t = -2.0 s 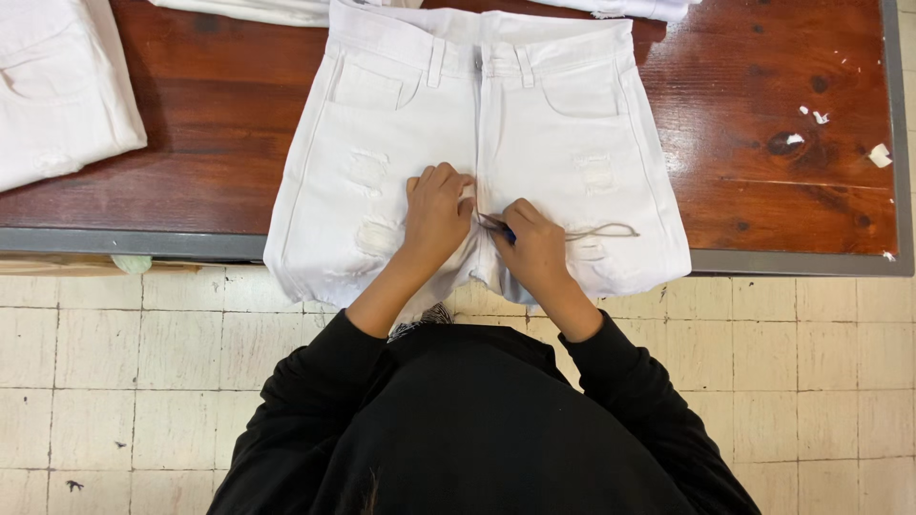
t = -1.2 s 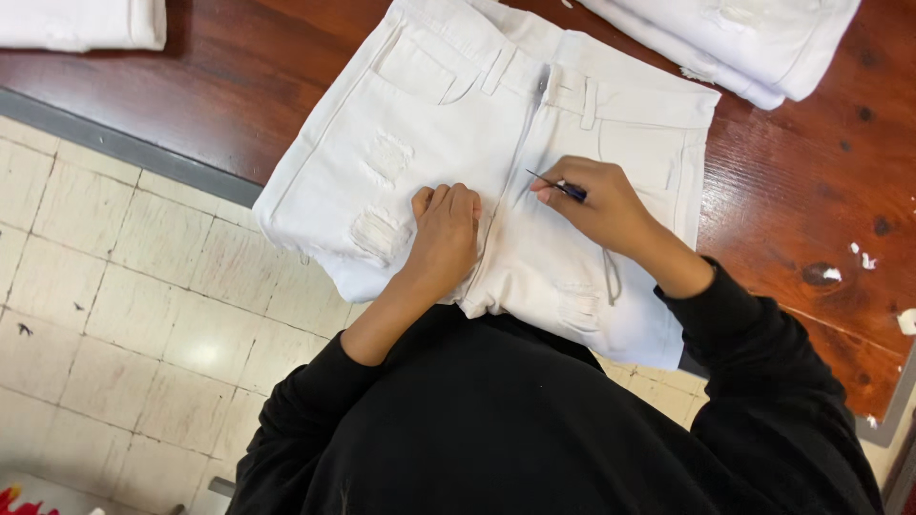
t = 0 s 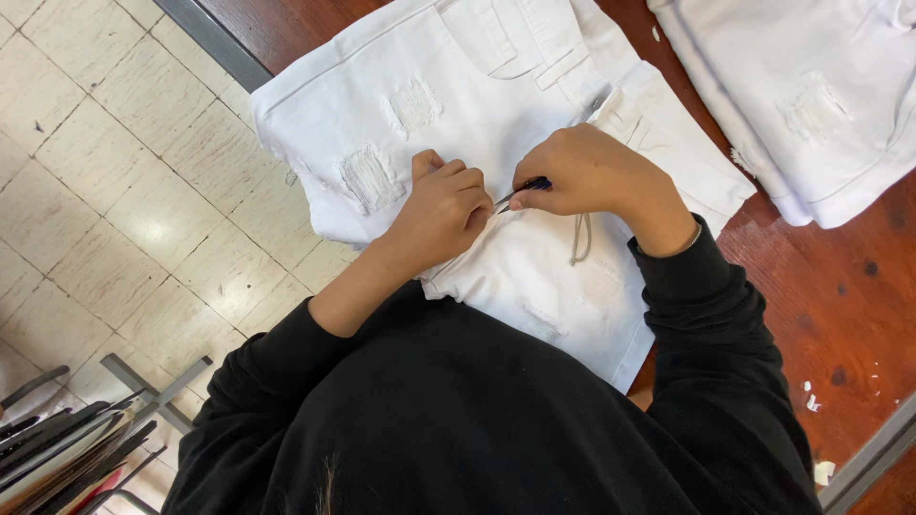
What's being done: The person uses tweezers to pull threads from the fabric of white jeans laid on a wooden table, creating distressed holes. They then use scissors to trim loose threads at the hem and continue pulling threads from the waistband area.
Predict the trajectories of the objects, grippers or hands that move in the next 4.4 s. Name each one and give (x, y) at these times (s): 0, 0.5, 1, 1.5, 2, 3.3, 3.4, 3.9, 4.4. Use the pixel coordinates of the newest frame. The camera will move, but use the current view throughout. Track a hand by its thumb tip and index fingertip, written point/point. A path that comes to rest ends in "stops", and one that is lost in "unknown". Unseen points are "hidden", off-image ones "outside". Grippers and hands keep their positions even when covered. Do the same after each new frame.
blue-handled thread snips with cord loop: (524, 190) (520, 196) (521, 190) (520, 193) (517, 195) (525, 182) (535, 169) (531, 162) (536, 174)
left hand: (488, 205)/(480, 215) (489, 202)/(483, 213) (486, 198)/(482, 207) (486, 204)/(481, 213) (487, 201)/(479, 212) (442, 201)/(456, 203) (483, 214)/(491, 204) (486, 197)/(481, 214) (480, 195)/(482, 207)
right hand: (515, 200)/(522, 199) (510, 205)/(527, 192) (516, 205)/(525, 187) (515, 205)/(527, 190) (512, 206)/(524, 194) (519, 199)/(519, 195) (524, 188)/(535, 188) (528, 175)/(533, 176) (529, 177)/(543, 188)

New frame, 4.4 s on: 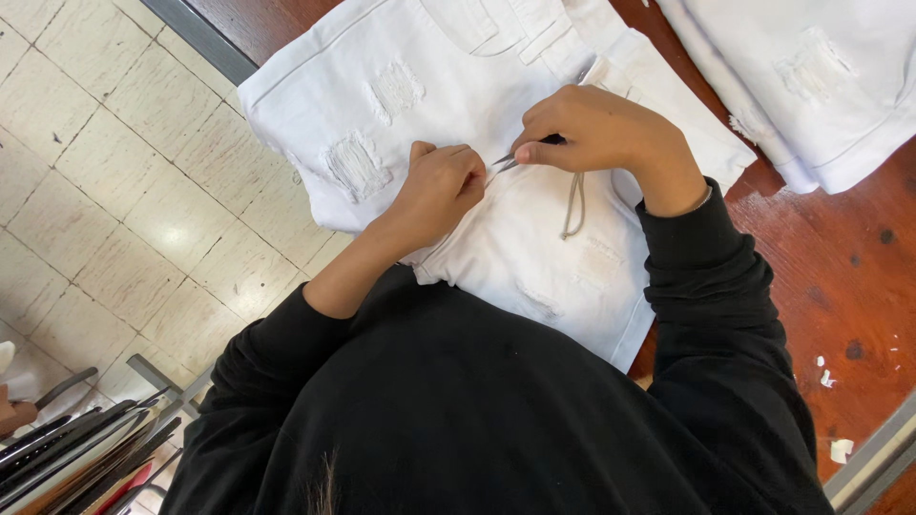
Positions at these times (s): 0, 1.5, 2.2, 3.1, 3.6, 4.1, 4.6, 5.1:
blue-handled thread snips with cord loop: (521, 153) (516, 165) (501, 163) (513, 138) (524, 151) (513, 172) (529, 145) (530, 127)
left hand: (467, 178)/(470, 190) (258, 192)/(239, 220) (382, 168)/(374, 166) (475, 178)/(471, 185) (481, 182)/(477, 191) (482, 182)/(476, 190) (465, 176)/(476, 186) (487, 176)/(488, 197)
right hand: (513, 155)/(530, 167) (513, 192)/(495, 174) (497, 177)/(496, 170) (506, 157)/(505, 154) (511, 165)/(514, 161) (510, 181)/(509, 180) (519, 162)/(524, 159) (520, 137)/(528, 138)

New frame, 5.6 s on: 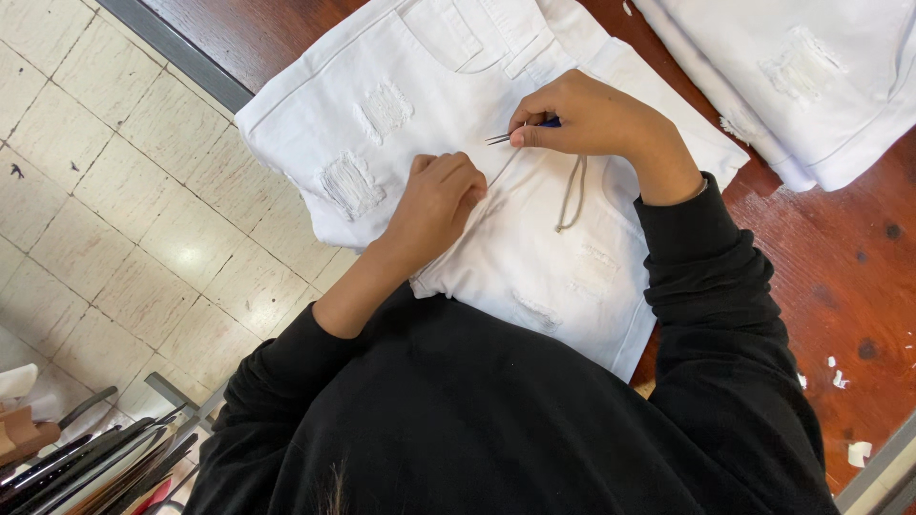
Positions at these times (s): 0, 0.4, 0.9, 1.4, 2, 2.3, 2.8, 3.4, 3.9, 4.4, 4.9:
white distressed denim shorts: (494, 154) (494, 154) (494, 154) (494, 154) (489, 167) (435, 179) (434, 225) (431, 240) (423, 239) (426, 244) (428, 244)
blue-handled thread snips with cord loop: (521, 132) (519, 131) (506, 176) (515, 174) (521, 166) (486, 231) (334, 350) (304, 348) (286, 357) (282, 342) (284, 342)
left hand: (472, 183)/(478, 197) (464, 194)/(480, 209) (199, 197)/(214, 202) (234, 271)/(233, 237) (350, 268)/(349, 268) (284, 288)/(299, 266) (274, 304)/(283, 272) (275, 318)/(270, 305) (271, 320)/(277, 303) (278, 329)/(284, 311) (278, 328)/(289, 306)
right hand: (512, 141)/(514, 144) (511, 140)/(513, 141) (501, 194)/(497, 180) (517, 183)/(506, 180) (520, 176)/(513, 172) (494, 238)/(476, 227) (310, 338)/(311, 330) (286, 325)/(287, 325) (266, 360)/(295, 334) (274, 355)/(291, 325) (277, 357)/(294, 324)

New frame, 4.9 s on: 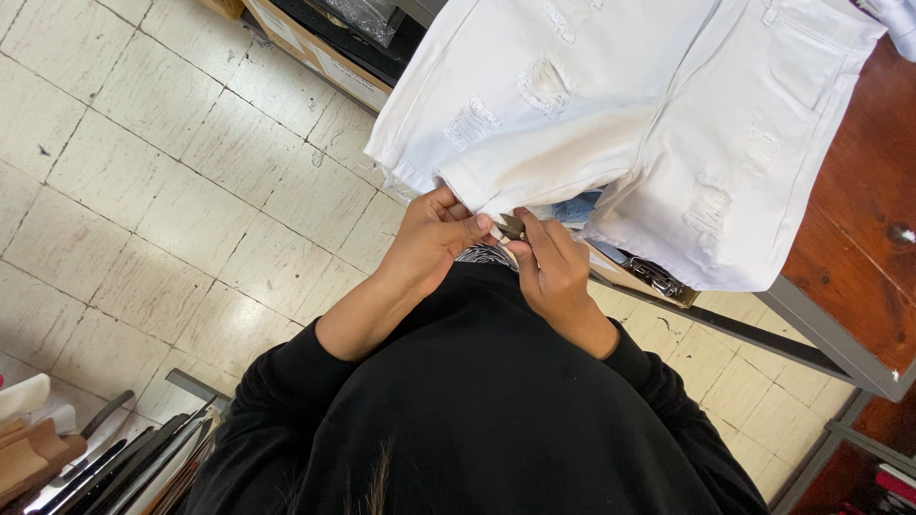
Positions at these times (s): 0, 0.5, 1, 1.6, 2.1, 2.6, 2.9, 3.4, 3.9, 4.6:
blue-handled thread snips with cord loop: (512, 227) (512, 225) (521, 239) (554, 235) (569, 159) (571, 219) (514, 250) (522, 231) (502, 225) (509, 227)
left hand: (494, 219)/(490, 200) (494, 221)/(488, 198) (490, 218)/(486, 194) (481, 210)/(475, 192) (487, 208)/(481, 188) (473, 196)/(471, 182) (473, 199)/(467, 198) stops
right hand: (512, 241)/(517, 210) (511, 237)/(512, 208) (515, 253)/(519, 220) (543, 216)/(538, 218) (571, 163)/(580, 158) (536, 211)/(541, 205) (502, 220)/(491, 212) (514, 244)/(514, 205) (502, 235)/(503, 212) (499, 233)/(509, 209)

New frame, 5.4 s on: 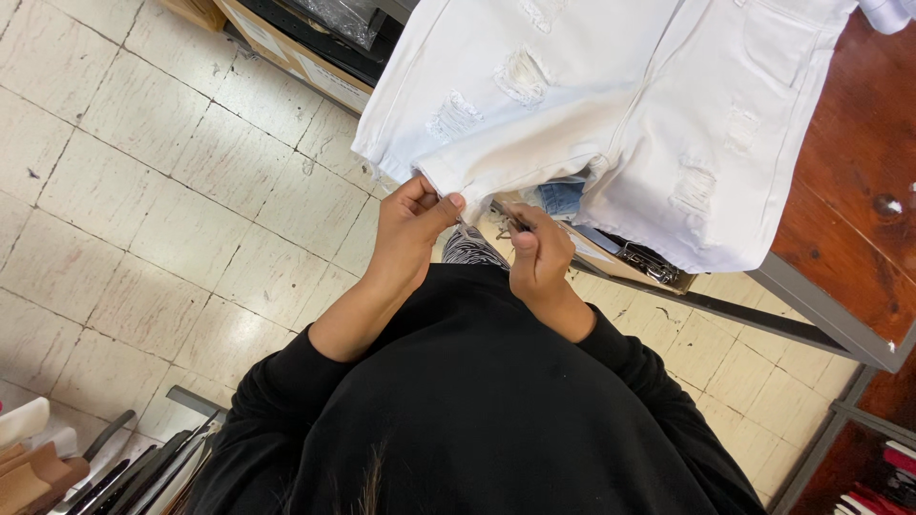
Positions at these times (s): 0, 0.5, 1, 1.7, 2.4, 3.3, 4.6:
white distressed denim shorts: (620, 100) (620, 102) (632, 109) (677, 110) (712, 133) (754, 223) (754, 223)
blue-handled thread snips with cord loop: (512, 220) (519, 244) (530, 233) (541, 169) (583, 238) (613, 315) (612, 294)
left hand: (459, 196)/(454, 197) (458, 196)/(455, 192) (454, 195)/(449, 188) (445, 205)/(445, 179) (432, 214)/(430, 200) (502, 231)/(499, 206) (583, 293)/(580, 286)
right hand: (528, 235)/(507, 209) (505, 227)/(493, 230) (515, 215)/(508, 220) (542, 166)/(537, 148) (563, 233)/(567, 247) (610, 324)/(600, 326) (610, 294)/(606, 300)

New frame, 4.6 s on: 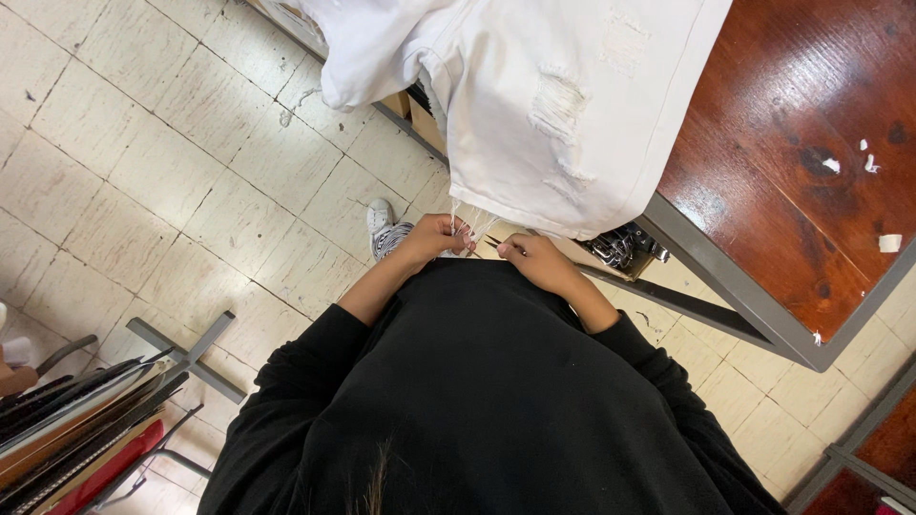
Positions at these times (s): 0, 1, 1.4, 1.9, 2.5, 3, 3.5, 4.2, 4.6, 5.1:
white distressed denim shorts: (508, 79) (508, 79) (508, 79) (508, 79) (508, 79) (508, 79) (508, 79) (522, 80) (531, 79) (557, 90)
blue-handled thread snips with cord loop: (504, 246) (485, 236) (485, 237) (485, 229) (479, 215) (482, 215) (485, 239) (546, 252) (607, 260) (595, 279)
left hand: (474, 243)/(474, 236) (469, 245)/(469, 241) (468, 243)/(467, 238) (457, 229)/(464, 242) (456, 237)/(461, 244) (458, 243)/(459, 252) (481, 198)/(467, 159) (516, 190)/(508, 176) (509, 208)/(499, 197) (483, 232)/(489, 213)
right hand: (499, 244)/(500, 254) (472, 236)/(479, 247) (474, 235)/(480, 249) (476, 228)/(479, 240) (468, 217)/(475, 232) (467, 213)/(473, 227) (472, 239)/(480, 254) (525, 250)/(538, 256) (588, 248)/(607, 249) (573, 264)/(592, 244)

